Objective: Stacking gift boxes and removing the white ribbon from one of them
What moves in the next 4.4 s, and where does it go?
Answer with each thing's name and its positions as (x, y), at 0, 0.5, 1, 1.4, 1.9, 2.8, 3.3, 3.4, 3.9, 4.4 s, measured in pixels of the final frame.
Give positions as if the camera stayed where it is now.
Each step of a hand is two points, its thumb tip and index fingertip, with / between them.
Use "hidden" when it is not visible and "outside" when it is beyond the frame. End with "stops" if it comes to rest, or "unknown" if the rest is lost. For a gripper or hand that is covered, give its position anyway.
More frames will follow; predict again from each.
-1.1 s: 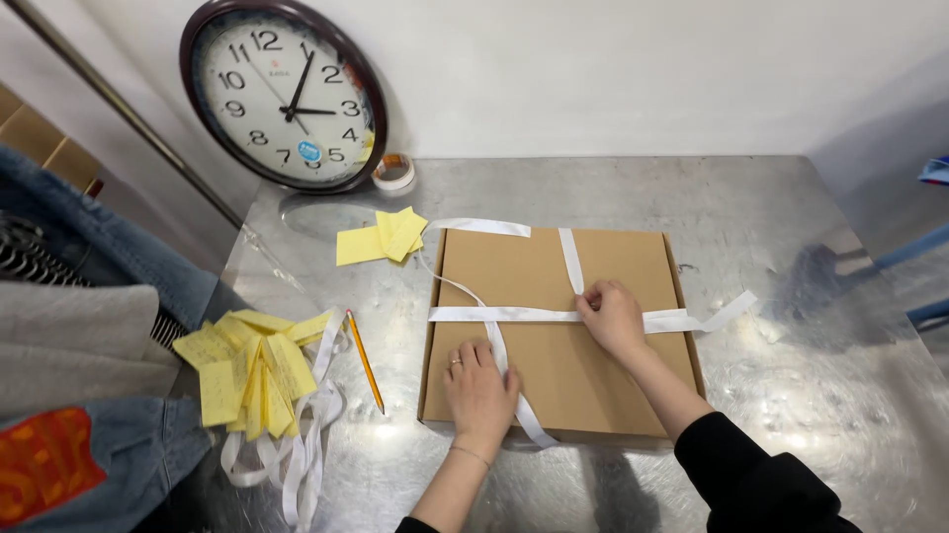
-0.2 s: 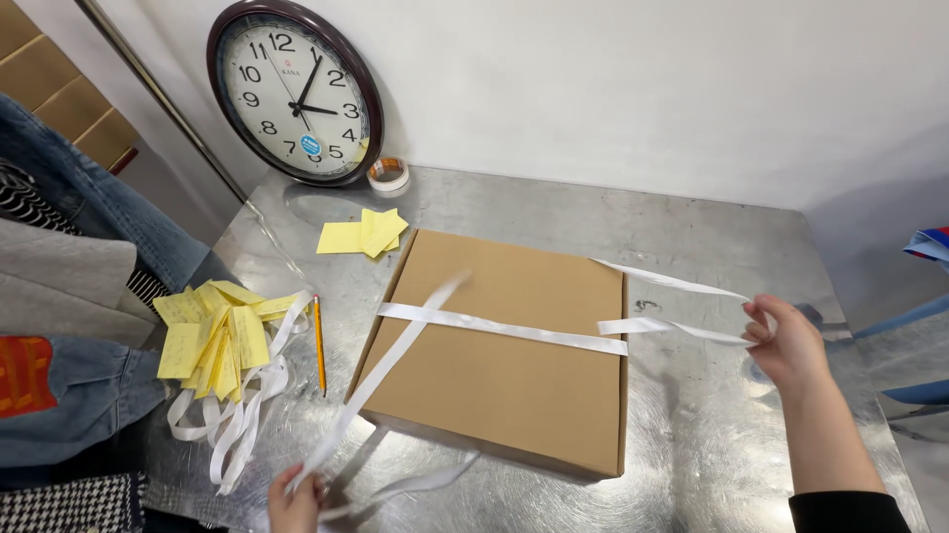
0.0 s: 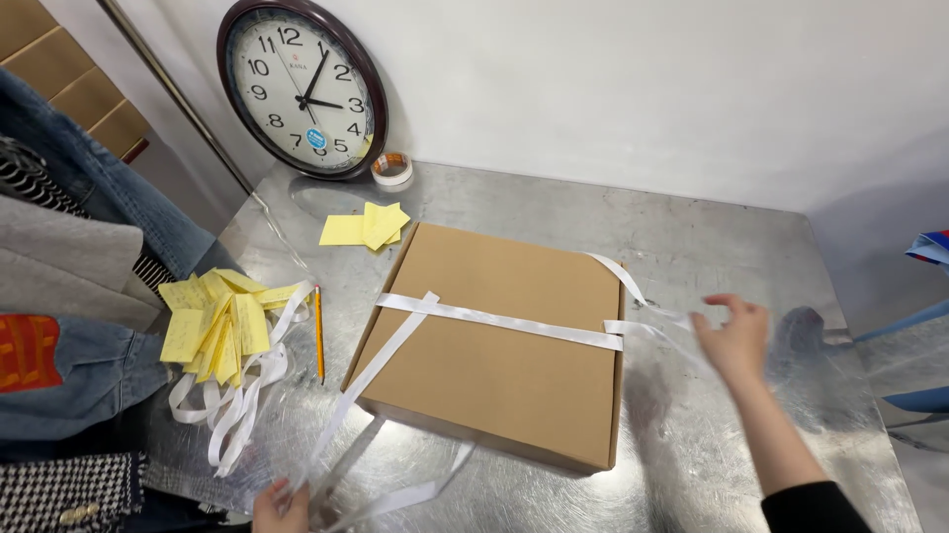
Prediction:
white ribbon: (501, 321) (493, 313) (495, 318) (495, 324) (494, 217) (486, 226) (566, 291) (608, 284) (623, 342) (598, 310)
brown cardboard gift box: (495, 341) (495, 341) (495, 341) (495, 341) (495, 341) (423, 396) (290, 405) stops
left hand: (306, 481)/(286, 478) (411, 366)/(402, 349) (308, 384)/(313, 367) (420, 343)/(424, 325) (488, 236)/(495, 261) (469, 99)/(472, 136) (501, 349)/(577, 425) (491, 342)/(565, 429) (563, 350)/(566, 385) (583, 165)/(601, 186)
right hand: (693, 312)/(705, 302) (574, 328)/(586, 302) (618, 342)/(619, 322) (519, 332)/(528, 335) (528, 205)/(526, 214) (537, 312)/(468, 366) (685, 159)/(676, 188) (766, 151)/(756, 193) (635, 293)/(662, 301) (653, 340)/(566, 373)

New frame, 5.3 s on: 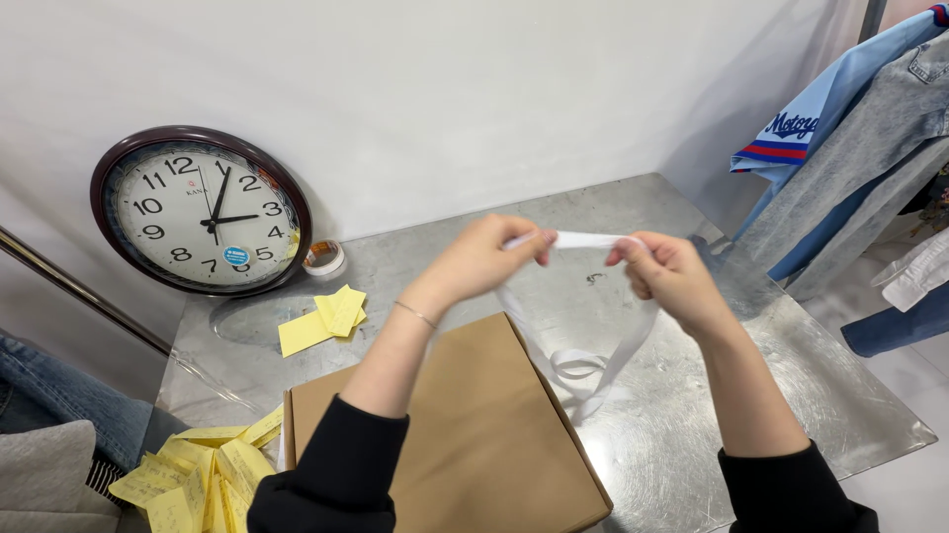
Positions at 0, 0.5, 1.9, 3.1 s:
white ribbon: (586, 241) (594, 336) (511, 297) (535, 328)
left hand: (548, 241)/(547, 267) (590, 235)/(584, 258) (527, 215)/(526, 237) (580, 331)/(565, 337)
right hand: (621, 240)/(609, 263) (569, 270)/(570, 283) (484, 327)/(485, 324) (523, 249)/(540, 287)

